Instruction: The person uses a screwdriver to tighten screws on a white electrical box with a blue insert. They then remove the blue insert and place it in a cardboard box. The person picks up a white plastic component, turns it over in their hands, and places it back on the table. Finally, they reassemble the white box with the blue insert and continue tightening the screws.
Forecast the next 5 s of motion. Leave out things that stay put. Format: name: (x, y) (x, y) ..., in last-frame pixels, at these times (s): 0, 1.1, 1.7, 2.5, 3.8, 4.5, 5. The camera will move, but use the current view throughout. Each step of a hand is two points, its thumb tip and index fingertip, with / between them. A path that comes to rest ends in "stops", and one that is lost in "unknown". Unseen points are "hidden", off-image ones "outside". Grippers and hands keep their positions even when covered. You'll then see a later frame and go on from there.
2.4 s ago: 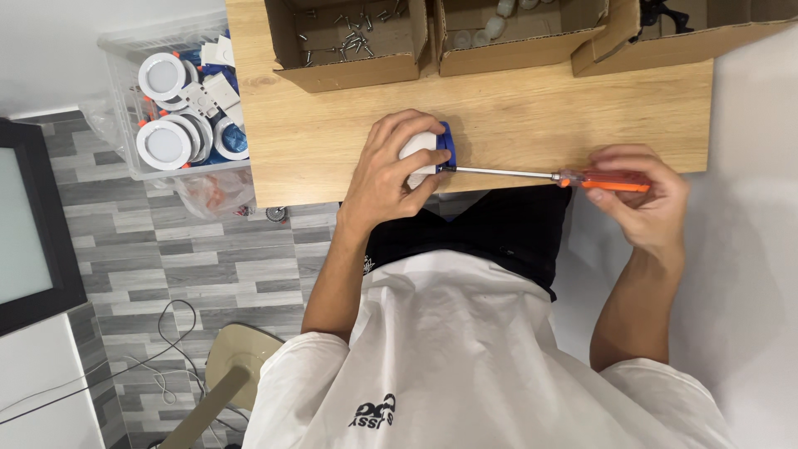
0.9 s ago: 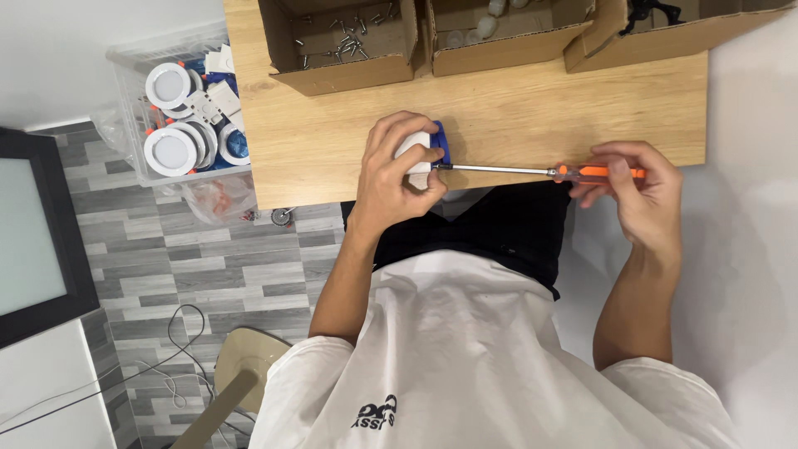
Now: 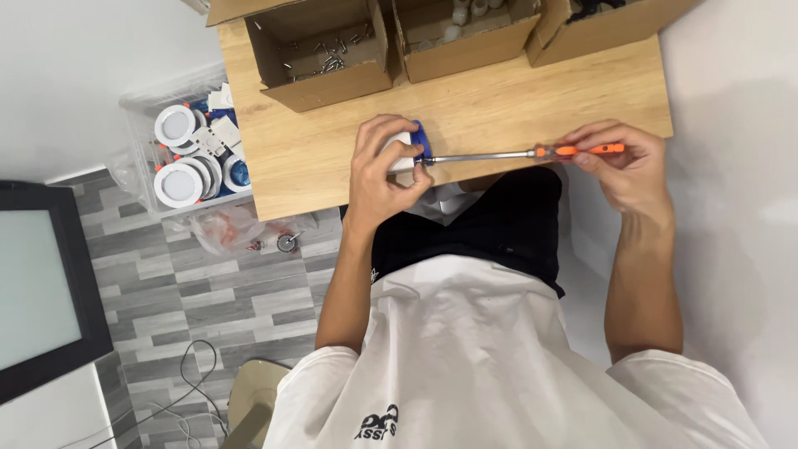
orange-handled screwdriver: (529, 153) (544, 135) (505, 107) (511, 100) (503, 93) stops
white plastic electrical box: (399, 151) (393, 157) (393, 157) (403, 148) (406, 131) stops
blue and black socket insert: (421, 141) (418, 152) (418, 152) (418, 139) (440, 198) (455, 208) (452, 207)
small metal screw: (423, 161) (360, 97) hidden hidden hidden hidden hidden
black rubber gasket: hidden hidden hidden hidden (435, 198) (455, 206) (458, 201)
left hand: (417, 161)/(418, 154) (360, 103)/(357, 98) (393, 114)/(380, 108) (440, 162)/(434, 119) (449, 238)/(426, 178) (464, 239)/(451, 190) (462, 233)/(446, 200)
right hand: (573, 159)/(582, 149) (585, 137)/(591, 124) (528, 118)/(536, 97) (536, 111)/(540, 96) (459, 178)/(446, 168) (472, 183)/(458, 188) (483, 184)/(469, 194)

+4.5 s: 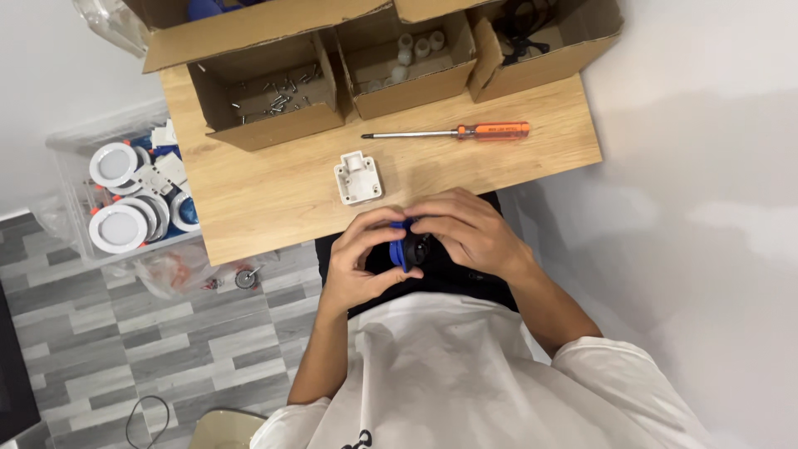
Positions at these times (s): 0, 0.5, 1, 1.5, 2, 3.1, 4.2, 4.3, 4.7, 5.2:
orange-handled screwdriver: (446, 132) (446, 132) (446, 132) (446, 132) (459, 149) (416, 223) (417, 241) (417, 244) (414, 244) (411, 241)
blue and black socket insert: (409, 247) (406, 246) (354, 245) (316, 241) (331, 219) (353, 192) (352, 203) (352, 204) (339, 205) (344, 205)
left hand: (420, 275)/(404, 228) (419, 269)/(400, 239) (358, 273)/(328, 240) (279, 234)/(311, 216) (305, 224)/(327, 189) (332, 187)/(352, 158) (342, 199)/(352, 174) (342, 199)/(351, 175) (329, 204)/(337, 176) (337, 204)/(345, 176)
right hand: (424, 222)/(410, 227) (434, 222)/(421, 233) (580, 58)/(561, 60) (455, 139)/(443, 132) (453, 152)/(449, 145) (428, 233)/(410, 215) (430, 251)/(410, 232) (430, 252)/(410, 233) (426, 252)/(408, 237) (420, 251)/(401, 234)

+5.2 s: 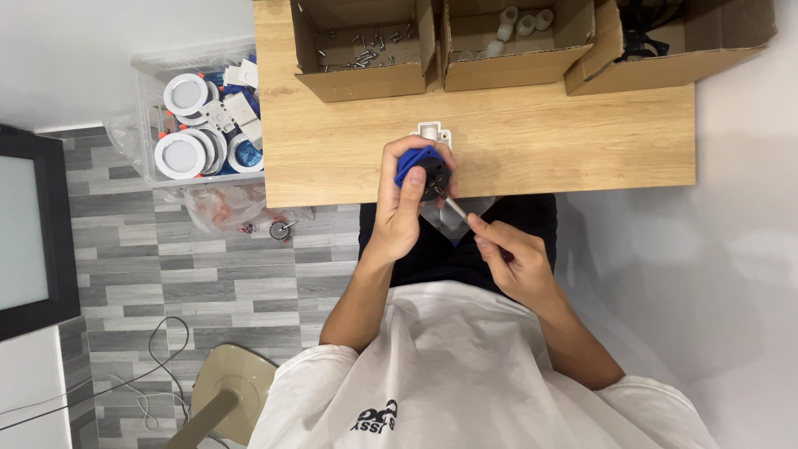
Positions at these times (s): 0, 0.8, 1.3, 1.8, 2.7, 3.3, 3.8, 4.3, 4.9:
orange-handled screwdriver: (475, 224) (484, 231) (480, 242) (482, 238) (480, 254) (560, 135) (556, 123) (563, 82) (563, 82)
blue and black socket insert: (423, 172) (434, 178) (429, 182) (437, 184) (435, 184) (398, 135) outside outside outside
left hand: (415, 169)/(428, 143) (428, 178)/(441, 155) (422, 178)/(435, 154) (436, 182)/(444, 157) (426, 183)/(440, 157) (335, 188)/(413, 68) unknown
right hand: (479, 236)/(465, 215) (488, 242)/(476, 220) (487, 250)/(473, 230) (488, 246)/(475, 227) (487, 255)/(469, 236) (538, 138)/(537, 121) (534, 126)/(532, 115) outside outside

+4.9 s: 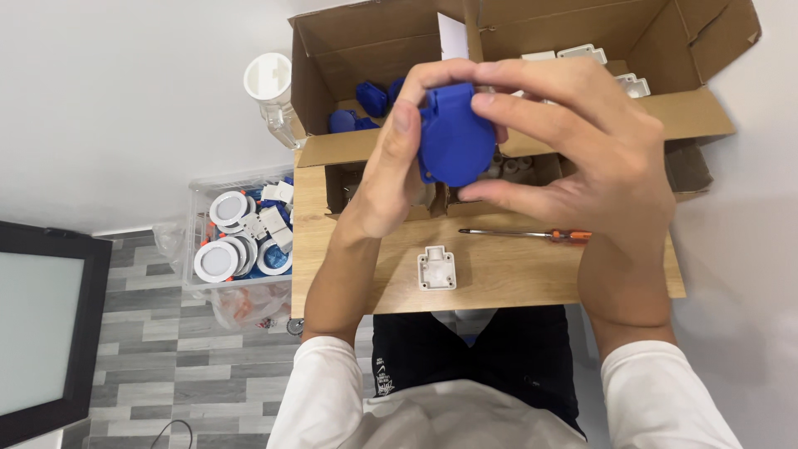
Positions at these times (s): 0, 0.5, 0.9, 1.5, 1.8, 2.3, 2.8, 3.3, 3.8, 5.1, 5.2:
blue and black socket insert: (455, 135) (451, 146) (438, 144) (446, 144) (442, 143) (442, 146) (444, 148) (445, 149) (457, 145) (434, 137) (436, 130)
left hand: (408, 111)/(482, 76) (396, 105)/(488, 100) (400, 78)/(479, 111) (400, 106)/(479, 92) (398, 103)/(475, 95) (400, 107)/(474, 98) (405, 113)/(477, 101) (404, 115)/(477, 99) (391, 100)/(482, 114) (390, 103)/(465, 68) (401, 110)/(458, 58)
right hand: (452, 191)/(482, 102) (447, 148)/(468, 118) (434, 167)/(450, 125) (434, 152)/(461, 117) (431, 155)/(457, 118) (432, 153)/(456, 120) (436, 157)/(458, 122) (436, 155)/(458, 123) (472, 192)/(472, 118) (425, 165)/(455, 107) (424, 159)/(452, 101)

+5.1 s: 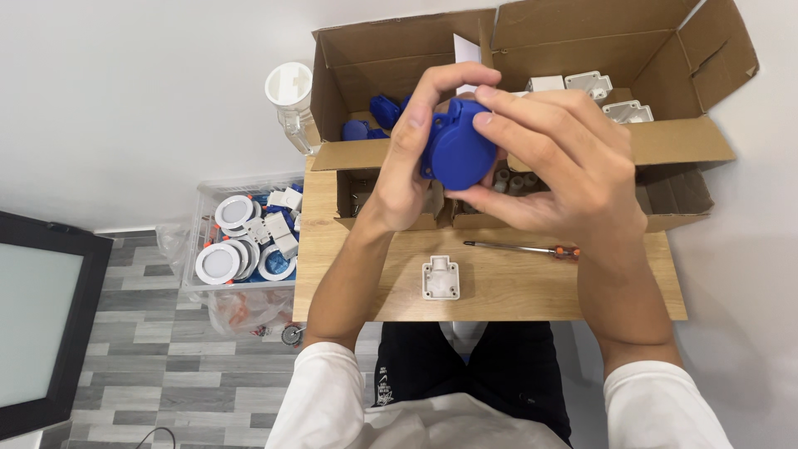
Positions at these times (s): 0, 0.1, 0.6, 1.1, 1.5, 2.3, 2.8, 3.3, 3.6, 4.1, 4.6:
white plastic electrical box: (440, 278) (440, 278) (440, 278) (440, 278) (440, 278) (430, 290) (424, 251) (500, 165) (520, 177) (525, 186) (519, 188)
blue and black socket insert: (459, 146) (462, 140) (473, 127) (476, 126) (461, 132) (389, 113) (385, 107) hidden hidden hidden hidden
left hand: (424, 110)/(492, 83) (433, 118)/(485, 74) (498, 167)/(466, 74) (509, 188)/(480, 80) (463, 130)/(464, 90) (402, 114)/(386, 91) (419, 82)/(402, 72) (465, 174)/(484, 110) (456, 176)/(500, 113) (453, 213)/(498, 121) (472, 227)/(504, 121)
right hand: (447, 174)/(480, 120) (447, 167)/(478, 113) (517, 139)/(528, 87) (506, 130)/(519, 109) (491, 134)/(495, 122) (435, 319)/(411, 273) (429, 280)/(385, 243) (465, 215)/(520, 129) (470, 237)/(549, 132) (473, 241)/(548, 151) (467, 239)/(542, 161)

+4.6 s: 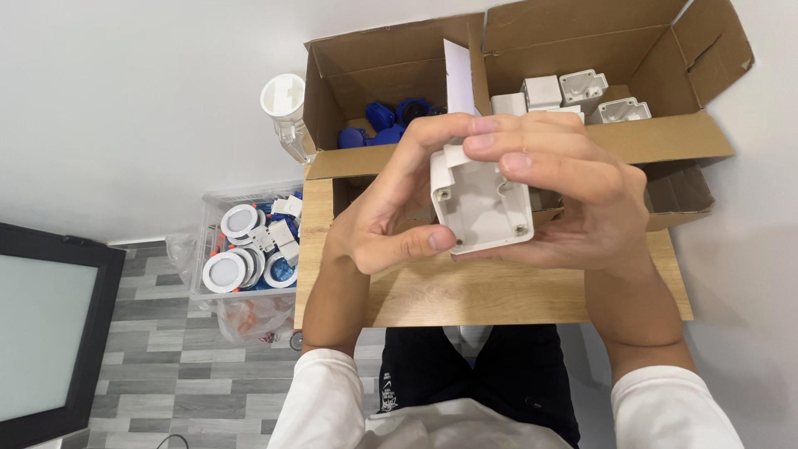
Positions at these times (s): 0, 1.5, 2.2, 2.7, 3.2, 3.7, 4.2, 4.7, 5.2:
white plastic electrical box: (481, 200) (505, 176) (503, 174) (502, 173) (503, 170) (498, 175) (501, 175) (507, 166) (510, 164)
left hand: (450, 237)/(479, 129) (521, 212)/(505, 155) (514, 194)/(504, 156) (517, 194)/(506, 155) (511, 193)/(501, 157) (508, 195)/(507, 156) (508, 194)/(505, 156) (506, 190)/(499, 149) (499, 179)/(503, 145)
right hand: (449, 247)/(514, 169) (488, 179)/(477, 103) (482, 182)/(474, 146) (483, 178)/(466, 150) (480, 175)/(463, 156) (471, 177)/(457, 158) (470, 178)/(457, 158) (472, 176)/(451, 148) (474, 174)/(465, 147)

